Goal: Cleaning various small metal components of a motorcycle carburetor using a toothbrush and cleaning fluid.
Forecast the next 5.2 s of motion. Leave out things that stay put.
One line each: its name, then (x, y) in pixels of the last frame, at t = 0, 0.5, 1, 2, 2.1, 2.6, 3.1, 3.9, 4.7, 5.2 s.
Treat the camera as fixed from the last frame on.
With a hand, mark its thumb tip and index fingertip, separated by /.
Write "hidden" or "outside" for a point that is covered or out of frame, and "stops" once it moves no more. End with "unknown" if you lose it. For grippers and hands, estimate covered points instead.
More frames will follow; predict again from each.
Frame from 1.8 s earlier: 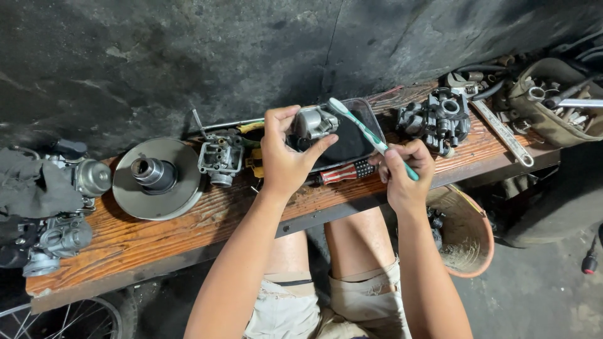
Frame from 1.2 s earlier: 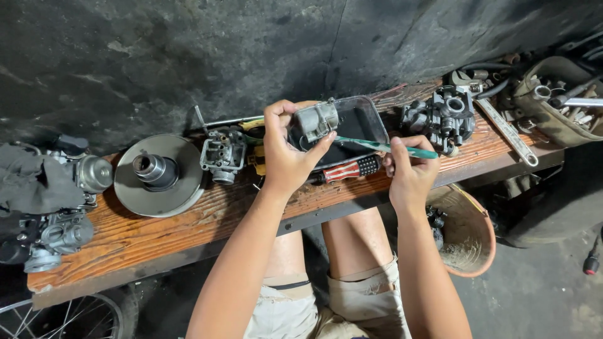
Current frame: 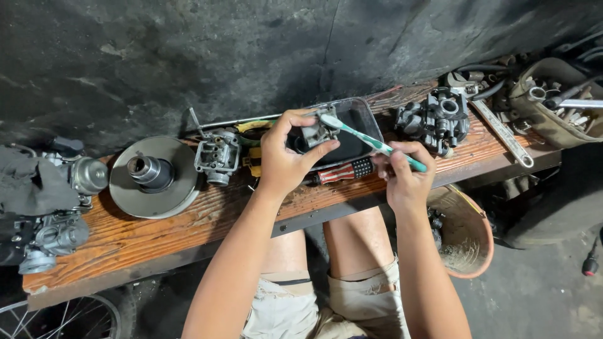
gray metal carburetor float bowl: (319, 128) (323, 133) (313, 124) (324, 134) (324, 134) (325, 133) (326, 133) (321, 128) (309, 117) (316, 123)
green and white toothbrush: (373, 142) (382, 141) (376, 146) (368, 149) (370, 149) (373, 150) (374, 150) (374, 148) (386, 146) (374, 151)
left hand: (336, 142)/(311, 125) (340, 147)/(317, 128) (328, 137)/(299, 123) (337, 148)/(307, 134) (339, 149)/(308, 135) (339, 150)/(309, 134) (341, 151)/(311, 135) (336, 144)/(304, 131) (326, 128)/(299, 97) (322, 138)/(321, 116)
right hand: (397, 148)/(393, 145) (406, 148)/(400, 145) (402, 150)/(396, 150) (393, 154)/(388, 149) (392, 155)/(387, 150) (394, 154)/(392, 154) (393, 154)/(392, 153) (395, 153)/(392, 150) (411, 143)/(406, 151) (392, 141)/(385, 149)

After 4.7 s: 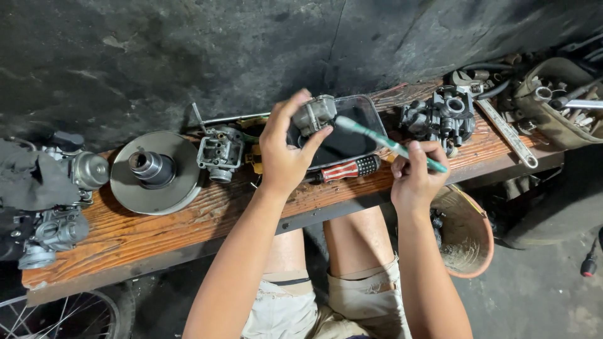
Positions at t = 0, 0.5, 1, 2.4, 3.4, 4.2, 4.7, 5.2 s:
gray metal carburetor float bowl: (315, 114) (322, 120) (326, 119) (323, 133) (318, 141) (314, 144) (314, 149) (319, 152)
green and white toothbrush: (391, 144) (379, 149) (394, 138) (395, 115) (387, 113) (385, 118) (384, 121) (394, 118)
left hand: (332, 125)/(305, 93) (327, 135)/(328, 113) (319, 136)/(340, 117) (327, 154)/(322, 104) (304, 144)/(330, 111) (294, 137)/(320, 146) (298, 139)/(321, 154) (301, 145)/(320, 150)
right hand: (417, 142)/(411, 149) (398, 139)/(391, 147) (430, 146)/(417, 145) (409, 103)/(420, 113) (410, 96)/(403, 101) (394, 111)/(394, 110) (387, 120)/(386, 114) (401, 111)/(398, 108)

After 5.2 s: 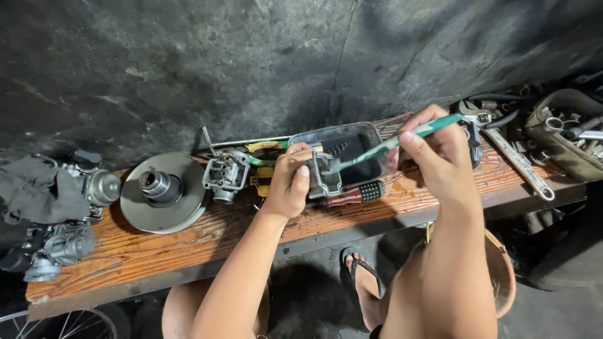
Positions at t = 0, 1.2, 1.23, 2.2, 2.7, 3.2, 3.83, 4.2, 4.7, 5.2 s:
gray metal carburetor float bowl: (322, 175) (326, 165) (326, 165) (344, 159) (334, 155) (332, 154) (332, 150) (330, 149) (329, 150) (326, 154)
green and white toothbrush: (394, 142) (393, 135) (391, 136) (411, 137) (399, 133) (410, 136) (403, 137) (404, 139) (395, 130) (392, 140)
left hand: (303, 167)/(323, 174) (312, 170)/(330, 139) (312, 171)/(329, 140) (342, 185)/(330, 136) (335, 177)/(321, 132) (340, 176)/(328, 134) (336, 173)/(320, 138) (336, 171)/(319, 138) (331, 171)/(321, 124) (333, 172)/(320, 133)
right hand: (400, 136)/(398, 133) (411, 120)/(412, 122) (409, 122)/(410, 124) (427, 120)/(430, 127) (409, 121)/(415, 126) (425, 118)/(430, 127) (413, 120)/(420, 127) (410, 121)/(419, 130) (409, 117)/(416, 122) (399, 123)/(407, 133)

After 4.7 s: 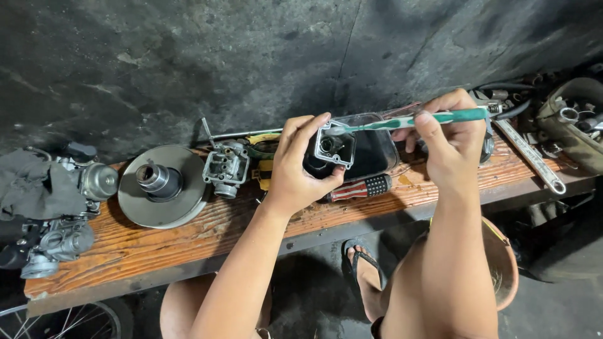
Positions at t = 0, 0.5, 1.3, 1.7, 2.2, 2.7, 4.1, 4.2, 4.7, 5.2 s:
gray metal carburetor float bowl: (334, 144) (332, 148) (329, 148) (330, 148) (330, 147) (318, 143) (315, 144) (314, 144) (313, 142) (318, 144)
green and white toothbrush: (405, 122) (402, 133) (400, 132) (399, 132) (400, 135) (395, 137) (388, 143) (390, 143) (399, 145) (393, 143)
left hand: (336, 165)/(327, 116) (338, 167)/(326, 125) (339, 164)/(321, 127) (337, 161)/(324, 125) (339, 161)/(326, 129) (332, 152)/(315, 124) (330, 146)/(313, 129) stops
right hand: (420, 109)/(427, 114) (410, 115)/(418, 125) (411, 119)/(416, 124) (407, 119)/(415, 127) (409, 120)/(419, 131) (406, 122)/(417, 134) (391, 131)/(407, 144) (394, 131)/(410, 144) (408, 138)/(433, 143) (397, 135)/(412, 147)

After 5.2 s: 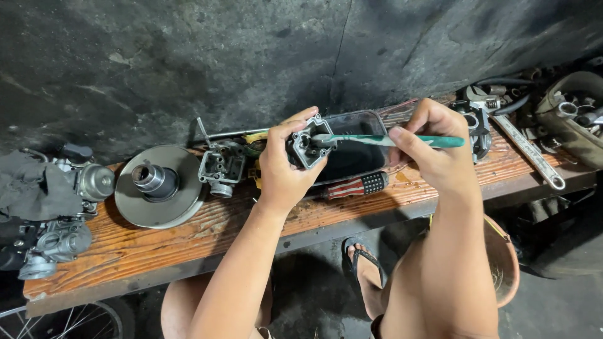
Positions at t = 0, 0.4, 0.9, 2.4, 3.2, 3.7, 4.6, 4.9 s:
gray metal carburetor float bowl: (312, 142) (316, 145) (310, 140) (312, 141) (312, 141) (310, 140) (317, 135) (324, 140)
green and white toothbrush: (387, 140) (381, 142) (377, 147) (376, 146) (375, 153) (383, 147) (419, 132) (405, 138)
left hand: (326, 147)/(304, 127) (333, 151)/(311, 126) (330, 146)/(305, 122) (332, 149)/(306, 121) (331, 150)/(306, 121) (333, 146)/(303, 122) (332, 150)/(303, 115) (327, 150)/(320, 112)
right hand: (391, 131)/(407, 143) (387, 133)/(403, 141) (382, 141)/(398, 150) (374, 139)/(390, 147) (377, 144)/(393, 156) (388, 139)/(404, 151) (424, 115)/(443, 131) (407, 122)/(427, 137)

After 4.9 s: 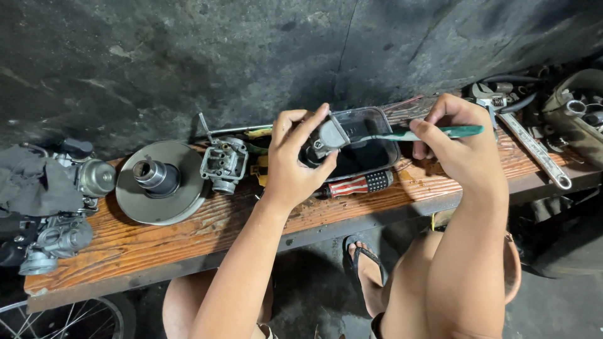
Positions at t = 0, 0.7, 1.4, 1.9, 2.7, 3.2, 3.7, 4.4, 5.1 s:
gray metal carburetor float bowl: (329, 137) (333, 136) (335, 139) (330, 133) (329, 134) (328, 136) (328, 134) (337, 128) (332, 124)
green and white toothbrush: (412, 136) (405, 141) (412, 124) (404, 139) (395, 126) (396, 138) (399, 135) (399, 123) (393, 136)
right hand: (414, 119)/(435, 134) (403, 128)/(425, 137) (426, 111)/(443, 123) (419, 127)/(441, 133) (406, 123)/(420, 127) (405, 128)/(428, 135) (406, 126)/(432, 132) (410, 114)/(429, 123) (401, 126)/(417, 135)

